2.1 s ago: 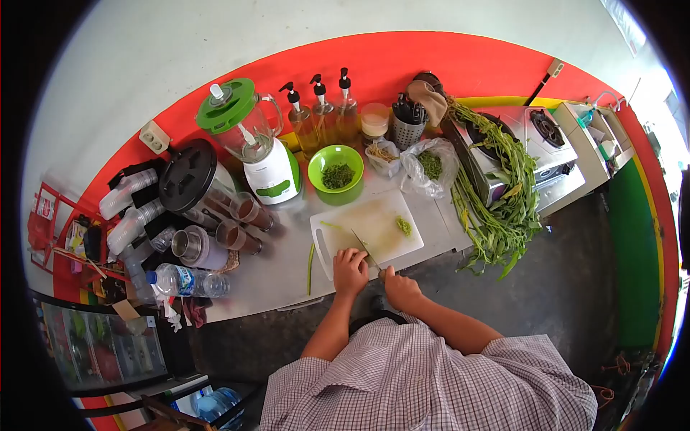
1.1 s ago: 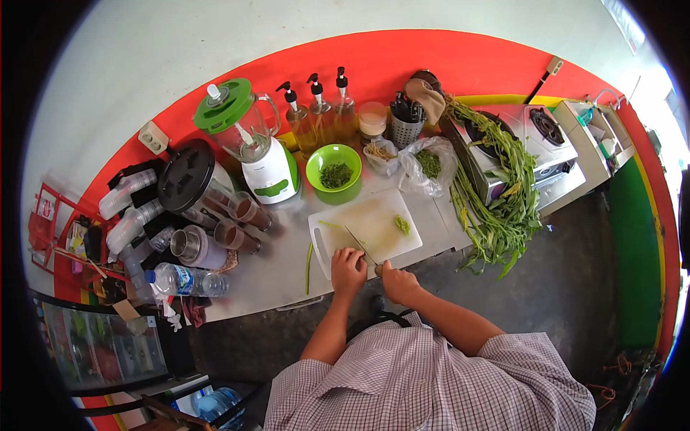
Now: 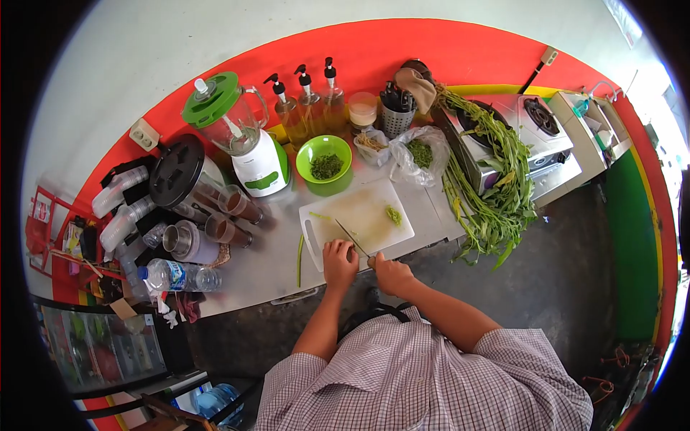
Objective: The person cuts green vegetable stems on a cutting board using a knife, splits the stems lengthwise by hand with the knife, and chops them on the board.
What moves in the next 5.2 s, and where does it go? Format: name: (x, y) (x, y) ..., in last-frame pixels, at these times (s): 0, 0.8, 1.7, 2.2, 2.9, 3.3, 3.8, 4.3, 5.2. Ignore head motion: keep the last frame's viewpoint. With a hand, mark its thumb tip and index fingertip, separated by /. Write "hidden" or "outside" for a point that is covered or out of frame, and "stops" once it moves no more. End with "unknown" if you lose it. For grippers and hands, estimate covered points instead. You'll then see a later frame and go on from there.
kitchen knife: (358, 245) (357, 248) (355, 250) (352, 247) (355, 247) (363, 244) (393, 227) (396, 233) (390, 225)
short green stem piece: (353, 238) (350, 238) (346, 253) hidden hidden hidden hidden hidden hidden
short green stem piece: (321, 215) (321, 215) (321, 215) (321, 215) (321, 215) (321, 215) (321, 215) (321, 215) (354, 241)
left hand: (353, 250)/(352, 247) (351, 251)/(350, 247) (348, 255)/(347, 251) (349, 259)/(348, 255) (342, 261)/(341, 253) (340, 261)/(340, 253) (341, 260)/(342, 254) (322, 221)/(321, 210) (353, 249)/(355, 244)
right hand: (381, 275)/(384, 263) (378, 279)/(381, 267) (374, 287)/(379, 272) (373, 282)/(377, 271) (374, 280)/(381, 268) (380, 275)/(386, 265) (404, 259)/(411, 249) (406, 267)/(416, 256) (397, 260)/(406, 247)

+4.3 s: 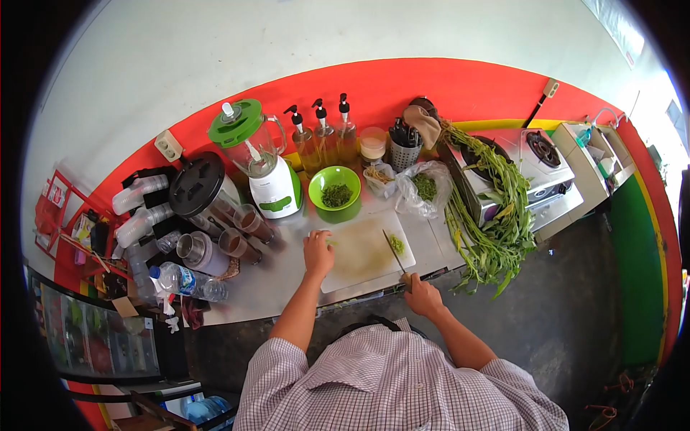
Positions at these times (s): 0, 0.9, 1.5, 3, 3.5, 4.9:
kitchen knife: (398, 261) (393, 253) (367, 265) (364, 266) stops
short green stem piece: (329, 240) (358, 266) stops
left hand: (329, 245)/(329, 235) (357, 273)/(359, 268) (357, 274)/(360, 265) (356, 272)/(359, 265) (355, 274)/(357, 269) (353, 272)/(353, 269)
right hand: (406, 293)/(416, 282) (398, 285)/(407, 274) (382, 298)/(388, 287) (383, 297)/(386, 287) stops

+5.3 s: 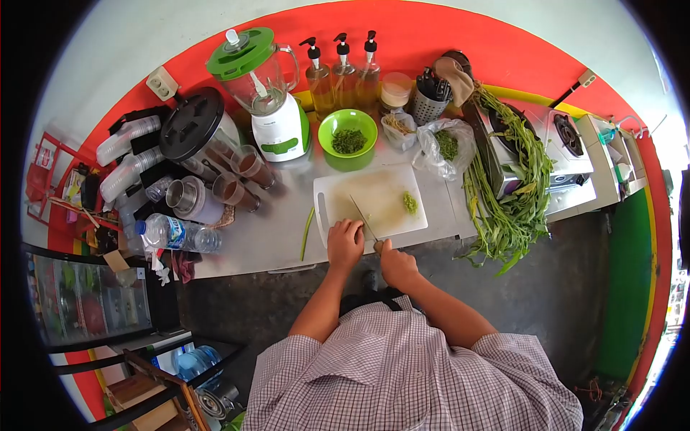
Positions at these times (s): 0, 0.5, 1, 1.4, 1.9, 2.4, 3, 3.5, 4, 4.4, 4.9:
kitchen knife: (368, 224) (365, 228) (363, 227) (360, 226) (361, 230) (368, 229) (405, 216) (392, 216) (376, 223) (373, 226) (370, 221)
right hand: (389, 266)/(391, 252) (385, 264)/(389, 253) (385, 262)/(389, 250) (383, 262)/(386, 249) (380, 266)/(384, 254) (390, 255)/(394, 248) (428, 252)/(431, 240) (410, 256)/(414, 239) (393, 263)/(399, 250) stops

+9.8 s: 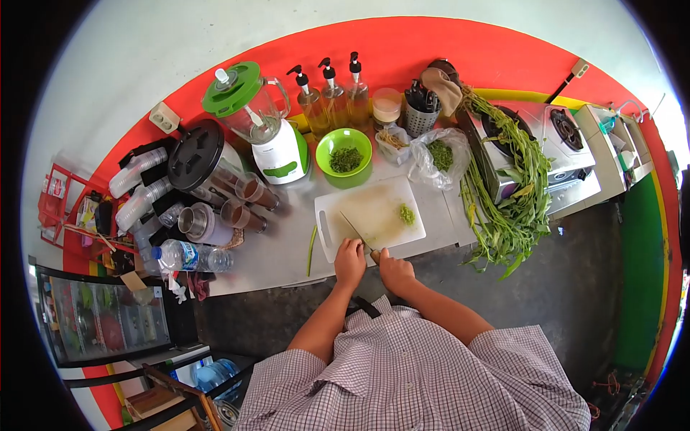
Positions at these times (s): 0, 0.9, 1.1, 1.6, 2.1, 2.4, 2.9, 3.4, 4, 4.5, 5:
kitchen knife: (361, 237) (393, 230) (404, 224) (378, 246) (372, 243) (394, 234) (378, 232) (393, 233) (405, 228) (389, 231) (383, 222)
long green stem: (310, 250) (310, 250) (310, 250) (310, 250) (310, 250) (310, 250) (310, 250) (310, 250) (310, 250) (312, 250) (355, 238)
left hand: (361, 246)/(360, 243) (355, 253)/(351, 252) (354, 252)/(350, 251) (354, 253)/(349, 252) (354, 255)/(349, 253) (353, 255)/(348, 253) (353, 256)/(349, 254) (355, 262)/(355, 259) (339, 253)/(337, 248) (313, 259)/(308, 257) (351, 247)/(348, 241)
right hand: (385, 268)/(388, 258) (413, 263)/(415, 254) (421, 261)/(426, 247) (397, 283)/(403, 264) (390, 280)/(396, 264) (407, 273)/(416, 259) (395, 269)/(402, 253) (403, 271)/(412, 259) (410, 264)/(421, 254) (403, 262)/(412, 253) (391, 254)/(402, 244)

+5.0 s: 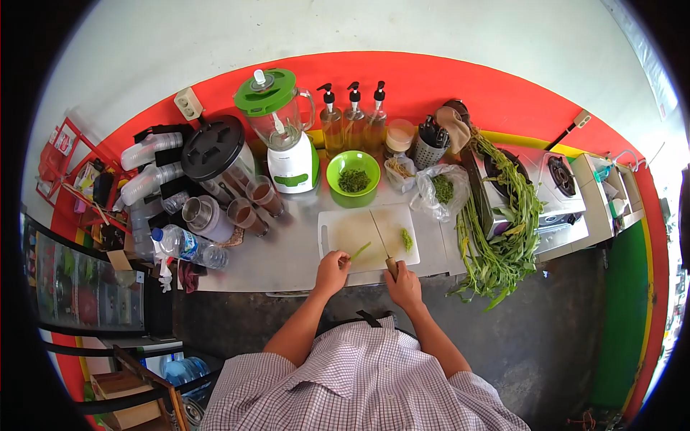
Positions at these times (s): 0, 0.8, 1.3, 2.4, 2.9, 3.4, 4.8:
kitchen knife: (383, 244) (357, 262) (359, 261) (382, 242) (357, 249) (348, 256) (343, 255)
long green stem: (354, 255) (350, 256) (352, 254) (342, 246) (345, 234) (339, 243) (337, 252)
left hand: (349, 263)/(347, 258) (342, 270)/(342, 261) (340, 266)/(342, 258) (340, 249)/(341, 246) (345, 244)/(350, 237) (337, 250)/(342, 242) (340, 260)/(344, 254)
right hand: (386, 274)/(398, 266) (366, 289)/(378, 282) (367, 289)/(379, 284) (385, 273)/(396, 269) (363, 266)/(373, 262) (358, 271)/(363, 274) (357, 273)/(359, 277)

